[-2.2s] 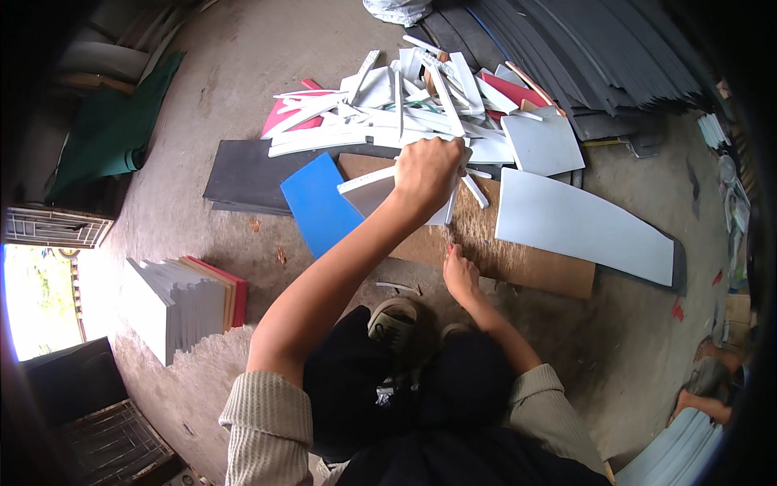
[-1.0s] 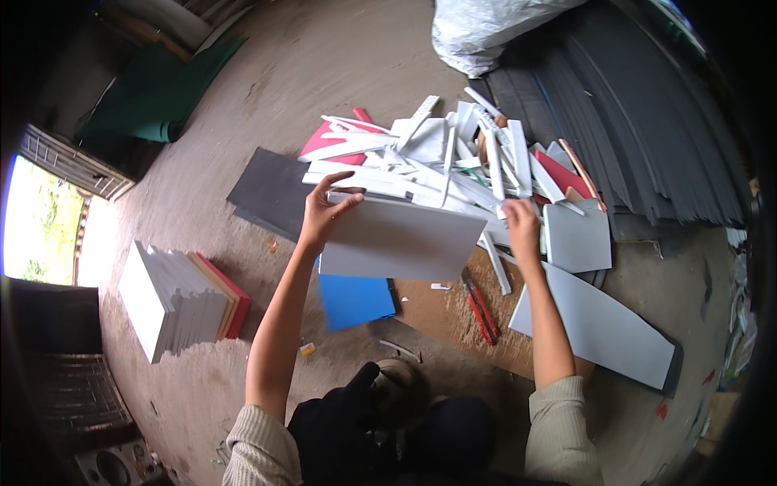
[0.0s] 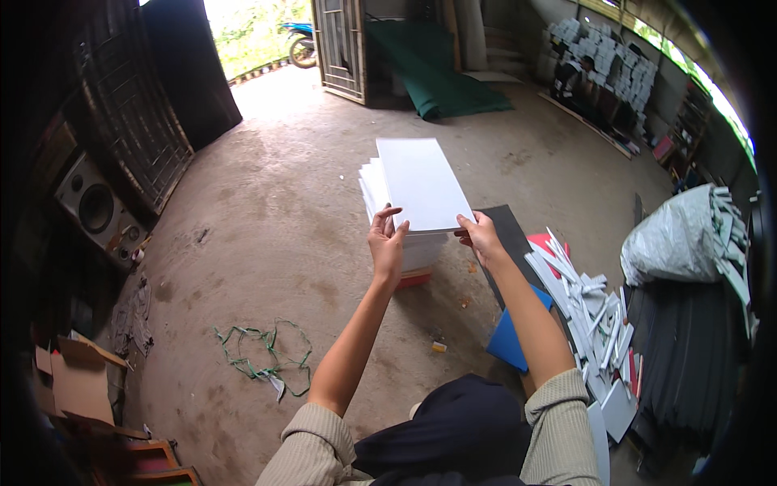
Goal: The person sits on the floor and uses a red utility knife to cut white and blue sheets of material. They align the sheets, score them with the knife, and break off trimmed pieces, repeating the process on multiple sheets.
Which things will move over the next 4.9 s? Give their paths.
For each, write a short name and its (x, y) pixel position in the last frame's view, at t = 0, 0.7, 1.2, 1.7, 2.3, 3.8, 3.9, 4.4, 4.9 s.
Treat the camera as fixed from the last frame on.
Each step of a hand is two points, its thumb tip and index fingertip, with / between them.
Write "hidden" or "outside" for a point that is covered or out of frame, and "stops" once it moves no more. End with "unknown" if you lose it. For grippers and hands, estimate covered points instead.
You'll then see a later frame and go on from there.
red utility knife: (562, 397) (562, 397) (562, 397) (594, 436) (585, 478) (577, 413) (577, 426) (581, 424) (576, 430)
blue template board: (515, 333) (515, 333) (515, 333) (515, 333) (515, 333) (552, 311) (549, 345) (551, 368) (546, 369)
white rectangular foam panel: (424, 183) (408, 197) stops
long white foam sheet: (599, 443) (599, 443) (599, 443) (599, 443) (595, 461) (585, 433) stops
narrow white foam strip: (574, 390) (574, 390) (574, 390) (574, 390) (576, 389) (581, 371) stops
left hand: (408, 224)/(401, 211) (490, 270)/(494, 261) (514, 361)/(519, 359) (565, 400)/(570, 394) (576, 419)/(576, 407) (526, 271)/(525, 275) (538, 299)/(534, 302) (550, 333)/(550, 327) (521, 341)/(529, 332)
right hand: (459, 217)/(461, 217) (555, 301)/(551, 296) (543, 413)/(558, 409) (574, 446)/(579, 448) (575, 479)/(575, 481) (566, 420)/(573, 421) (568, 432)/(575, 433) (572, 432)/(584, 429) (556, 414)/(564, 413)

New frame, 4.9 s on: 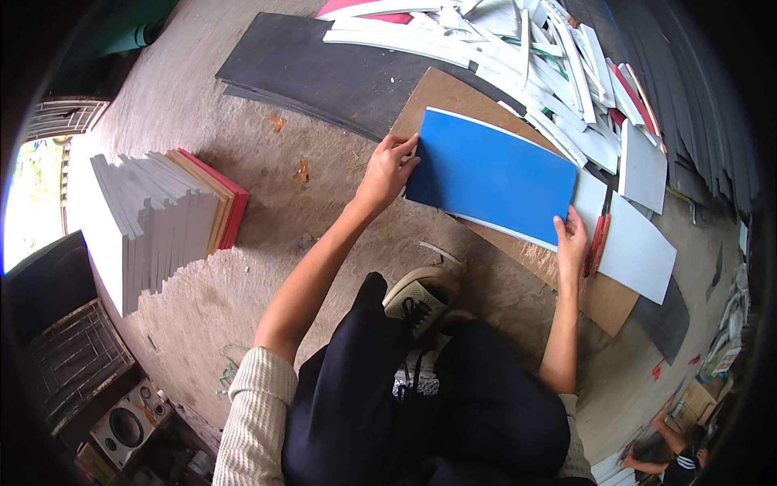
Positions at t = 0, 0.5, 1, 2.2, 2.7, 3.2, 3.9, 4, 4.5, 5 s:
red utility knife: (599, 237) (599, 237) (599, 237) (599, 237) (599, 237) (599, 237) (601, 217) (603, 219) (574, 192) (577, 185)
blue template board: (492, 174) (493, 179) (492, 176) (493, 179) (491, 180) (492, 182) (508, 185) (507, 184) stops
left hand: (418, 160)/(420, 135) (417, 168)/(421, 139) (417, 172)/(419, 140) (409, 179)/(415, 151) (407, 178)/(409, 142) (407, 181)/(412, 147) (517, 249)/(549, 192) (520, 247)/(549, 191) (521, 243)/(548, 191) unknown
right hand: (557, 217)/(568, 206) (557, 222)/(571, 209) (556, 219)/(571, 207) (551, 223)/(563, 209) (548, 220)/(560, 208) (548, 223)/(560, 210) (587, 225)/(604, 219) (586, 226)/(601, 219) (559, 206)/(570, 197) (559, 200)/(568, 191)

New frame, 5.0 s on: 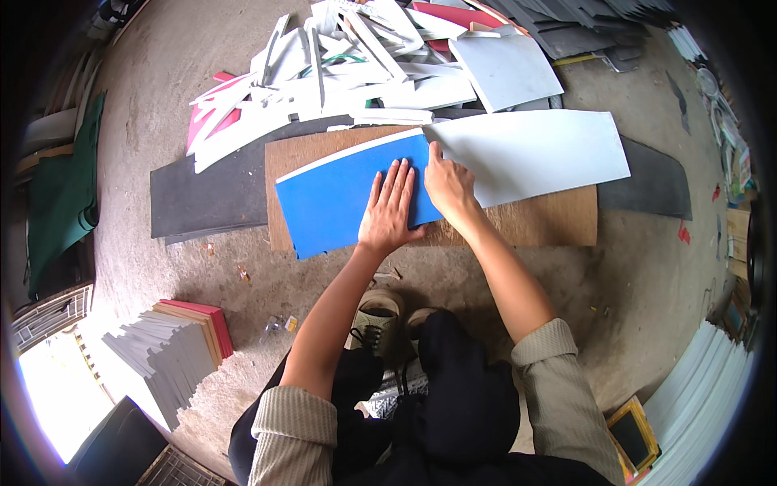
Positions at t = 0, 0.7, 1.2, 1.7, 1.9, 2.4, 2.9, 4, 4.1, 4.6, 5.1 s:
red utility knife: (431, 143) (464, 223) (430, 145) (430, 139) (444, 195) (472, 217) (462, 153) (434, 154) (433, 152) (441, 187) (456, 241)
blue template board: (355, 195) (355, 198) (355, 196) (357, 194) (355, 196) (352, 197) (247, 178) (225, 181) stops
long white foam sheet: (510, 158) (510, 158) (510, 158) (510, 158) (510, 158) (510, 158) (510, 158) (510, 158) (510, 158) (510, 158) (454, 171)
right hand: (434, 166)/(439, 152) (462, 238)/(471, 225) (428, 154)/(439, 151) (432, 157)/(438, 156) (444, 207)/(451, 206) (471, 221)/(478, 223) (457, 161)/(464, 160) (438, 167)/(446, 166) (435, 166)/(443, 165) (446, 201)/(452, 198) (456, 254)/(465, 248)

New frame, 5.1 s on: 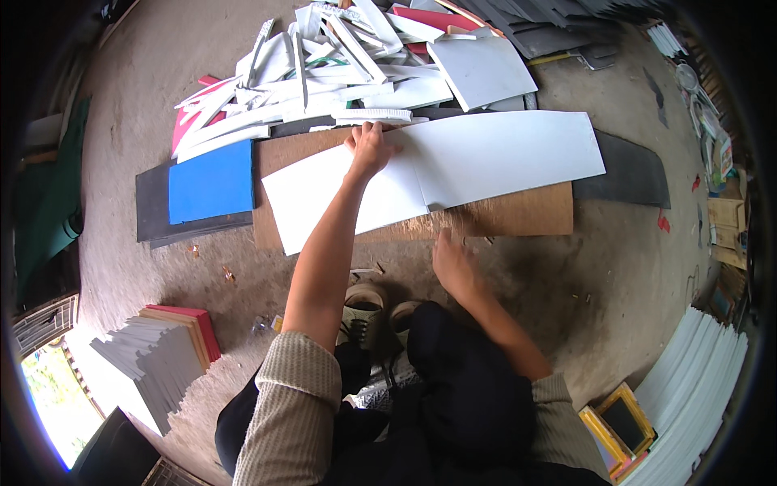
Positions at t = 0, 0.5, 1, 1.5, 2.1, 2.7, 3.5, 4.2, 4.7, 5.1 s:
red utility knife: (437, 233) (463, 223) (441, 160) (435, 174) (434, 175) (433, 188) (465, 185) (424, 160) (425, 160) (389, 148)
long white foam sheet: (433, 166) (439, 160) (456, 158) (454, 157) (451, 156) (439, 163) (527, 122) stops
white rectangular foam panel: hidden hidden hidden hidden hidden hidden (280, 218) (252, 171) (305, 209) (231, 220)
left hand: (399, 152)/(387, 128) (400, 142)/(390, 123) (417, 146)/(405, 136) (422, 148)/(409, 140) (422, 167)/(414, 157) (417, 175)/(414, 162) (400, 151)/(394, 137) (208, 212)/(188, 221) (296, 224)/(266, 206) (273, 219)/(254, 208)
right hand: (437, 247)/(446, 241) (460, 229)/(466, 229) (440, 169)/(452, 167) (438, 181)/(447, 182) (438, 194)/(443, 189) (432, 199)/(438, 193) (461, 183)/(469, 185) (393, 133)/(408, 124) (418, 176)/(425, 169) (378, 152)/(383, 129)

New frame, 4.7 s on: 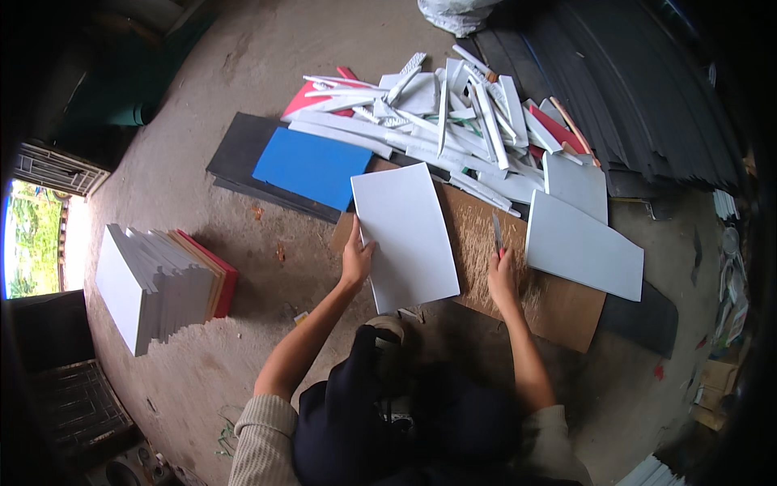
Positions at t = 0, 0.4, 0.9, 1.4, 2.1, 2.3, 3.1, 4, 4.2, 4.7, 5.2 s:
red utility knife: (499, 244) (478, 222) hidden hidden (491, 236) stops
blue template board: (312, 166) (312, 166) (302, 169) (356, 180) (391, 217) (386, 217) (385, 219) (388, 219) (386, 218) (389, 218) (393, 217)
white rectangular foam panel: (404, 238) (425, 189) stops
left hand: (370, 243)/(351, 214) (352, 228)/(339, 209) (329, 195)/(306, 196) (347, 234)/(338, 215) (371, 252)/(358, 222) (372, 250)/(358, 219) (375, 263)/(359, 223) (375, 262)/(360, 215) (376, 263)/(358, 215) (373, 188)/(353, 175) (368, 192)/(375, 158)
right hand: (488, 255)/(495, 252) (468, 220)/(481, 204) (358, 162)/(364, 142) (411, 184)/(414, 158) (438, 226)/(444, 205) (434, 222)/(441, 202) (431, 227)/(438, 206) (431, 230)/(439, 209) stops

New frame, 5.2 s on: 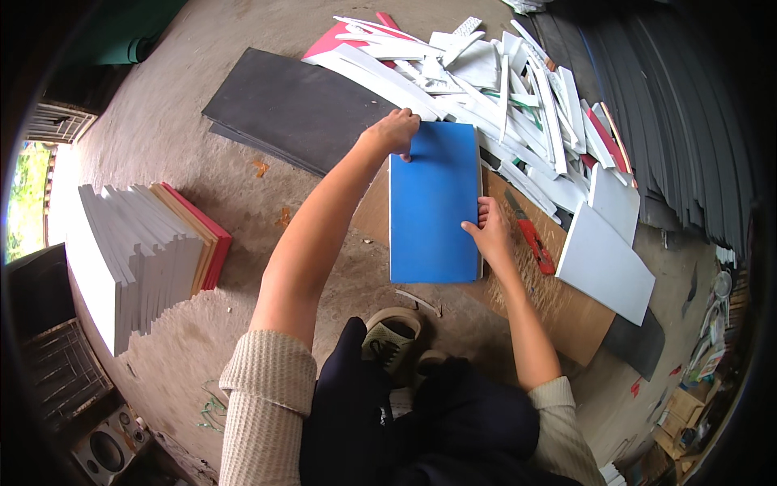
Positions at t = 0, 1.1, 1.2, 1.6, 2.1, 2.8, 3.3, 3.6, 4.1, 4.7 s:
red utility knife: (533, 239) (533, 239) (533, 239) (533, 239) (533, 239) (533, 239) (533, 239) (533, 239) (533, 239) (522, 219)
left hand: (403, 163)/(416, 125) (444, 284)/(444, 225) (445, 284)/(445, 224) (441, 281)/(446, 225) (412, 283)/(427, 235) (406, 232)/(378, 195) (417, 162)/(389, 137) (419, 162)/(391, 133) (417, 164)/(425, 118) (439, 254)/(450, 174)
right hand: (464, 224)/(478, 203) (459, 225)/(474, 200) (459, 226)/(474, 199) (458, 228)/(475, 198) (460, 229)/(478, 198) (468, 229)/(482, 199) (468, 236)/(483, 202) (467, 236)/(482, 202) (461, 233)/(476, 202) (524, 234)/(534, 216)

